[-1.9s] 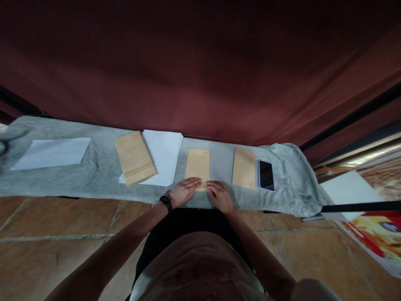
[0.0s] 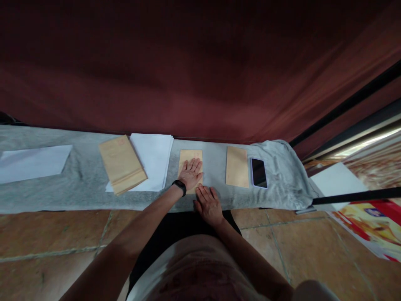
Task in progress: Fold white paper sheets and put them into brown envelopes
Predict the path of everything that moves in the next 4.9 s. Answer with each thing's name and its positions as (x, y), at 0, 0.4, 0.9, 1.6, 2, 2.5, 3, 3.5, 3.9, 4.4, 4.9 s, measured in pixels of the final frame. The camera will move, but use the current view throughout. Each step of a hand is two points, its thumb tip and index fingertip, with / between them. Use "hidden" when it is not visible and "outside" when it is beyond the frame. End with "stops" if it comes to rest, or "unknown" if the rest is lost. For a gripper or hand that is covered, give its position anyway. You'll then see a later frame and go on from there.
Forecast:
left hand: (202, 174)/(203, 163) (198, 179)/(202, 170) (194, 185)/(198, 174) (193, 207)/(197, 191) (194, 209)/(197, 194) unknown
right hand: (196, 202)/(195, 190) (196, 202)/(195, 190) (196, 202)/(195, 190) (197, 202)/(196, 190) (198, 188)/(195, 178) (196, 167)/(197, 158) (197, 173)/(198, 164) (197, 194)/(195, 183) (196, 208)/(195, 194) stops

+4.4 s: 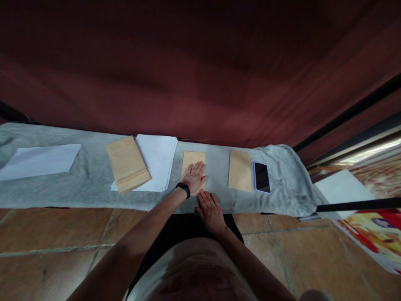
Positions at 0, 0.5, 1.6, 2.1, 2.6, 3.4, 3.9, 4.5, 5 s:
left hand: (206, 177)/(205, 165) (207, 177)/(207, 166) (190, 187)/(190, 175) (206, 206)/(205, 190) (198, 202)/(194, 187) (208, 174)/(206, 164) (202, 191)/(204, 180) (192, 194)/(194, 182) (190, 191)/(184, 178)

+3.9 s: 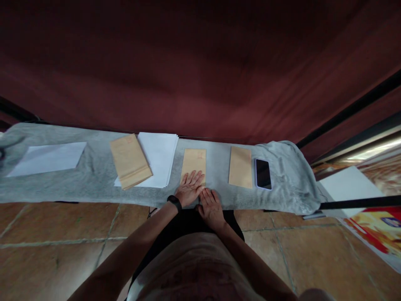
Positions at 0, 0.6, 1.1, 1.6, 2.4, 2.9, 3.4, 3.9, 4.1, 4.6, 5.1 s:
brown paper envelope: (194, 170) (193, 170) (194, 169) (195, 168) (203, 170) stops
left hand: (202, 187)/(204, 176) (192, 191)/(194, 178) (190, 187)/(184, 174) (193, 181)/(187, 171) (196, 185)/(193, 174) (197, 180)/(198, 171) (214, 165)/(213, 155) (213, 170)/(214, 161) (214, 174)/(214, 164) (214, 183)/(215, 172) (211, 188)/(217, 181)
right hand: (199, 206)/(198, 192) (199, 206)/(198, 191) (199, 206)/(198, 191) (197, 198)/(198, 185) (202, 191)/(197, 195) (206, 198)/(202, 187) (208, 199)/(202, 190) (208, 199)/(202, 191) (208, 199)/(202, 192) (210, 198)/(205, 196) (211, 198)/(206, 197)

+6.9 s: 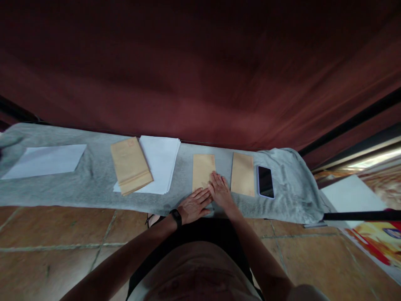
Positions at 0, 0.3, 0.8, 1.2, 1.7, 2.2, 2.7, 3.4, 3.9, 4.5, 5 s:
left hand: (210, 212)/(214, 199) (210, 212)/(212, 201) (211, 212)/(215, 198) (211, 211)/(216, 198) (211, 210)/(214, 200) (210, 210)/(215, 197) (209, 209)/(213, 198) (207, 209)/(210, 199) (211, 192)/(212, 180) (217, 179)/(217, 167) (213, 193)/(218, 183)
right hand: (210, 186)/(210, 175) (207, 188)/(209, 178) (200, 172)/(201, 163) (204, 164)/(210, 156) (193, 167)/(198, 157) (202, 164)/(210, 157) (205, 177)/(208, 166) (209, 208)/(209, 193) (214, 209)/(210, 197) stops

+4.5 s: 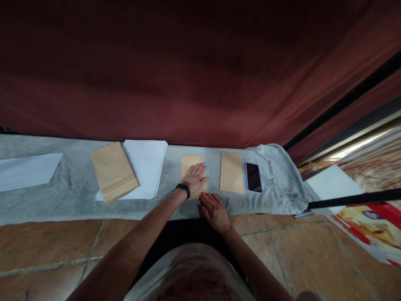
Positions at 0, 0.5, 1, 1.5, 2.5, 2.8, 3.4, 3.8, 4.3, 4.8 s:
left hand: (206, 179)/(206, 168) (202, 193)/(207, 183) (201, 213)/(204, 195) (196, 216)/(199, 198) (206, 191)/(206, 179) (208, 180)/(206, 168) (205, 189)/(206, 178) (204, 196)/(207, 185) (198, 211)/(201, 194) (195, 215)/(197, 196)
right hand: (203, 208)/(198, 198) (206, 208)/(200, 198) (207, 208)/(200, 197) (207, 209)/(201, 198) (208, 207)/(204, 197) (207, 207)/(203, 196) (208, 207)/(203, 197) (208, 207)/(203, 197) (198, 203)/(199, 190) (201, 204)/(204, 190)

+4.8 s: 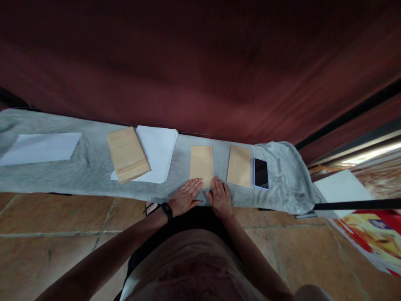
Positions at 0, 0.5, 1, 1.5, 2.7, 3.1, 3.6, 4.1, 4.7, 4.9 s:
brown paper envelope: (201, 166) (201, 166) (202, 165) (202, 165) (202, 166) (201, 165) (204, 164) (203, 163) (220, 159) (234, 158)
left hand: (201, 202)/(204, 185) (201, 203)/(203, 186) (203, 196)/(204, 181) (211, 179)/(212, 168) (199, 189)/(208, 181) (200, 188)/(206, 180) (198, 185)/(199, 173) (202, 181)/(201, 181) stops
right hand: (208, 193)/(212, 180) (202, 193)/(206, 180) (206, 196)/(207, 183) (209, 195)/(206, 185) (214, 182)/(211, 180) (209, 182)/(209, 183) (210, 181)/(212, 185) (210, 183)/(211, 186) (221, 179)/(219, 185) (233, 177)/(231, 182)

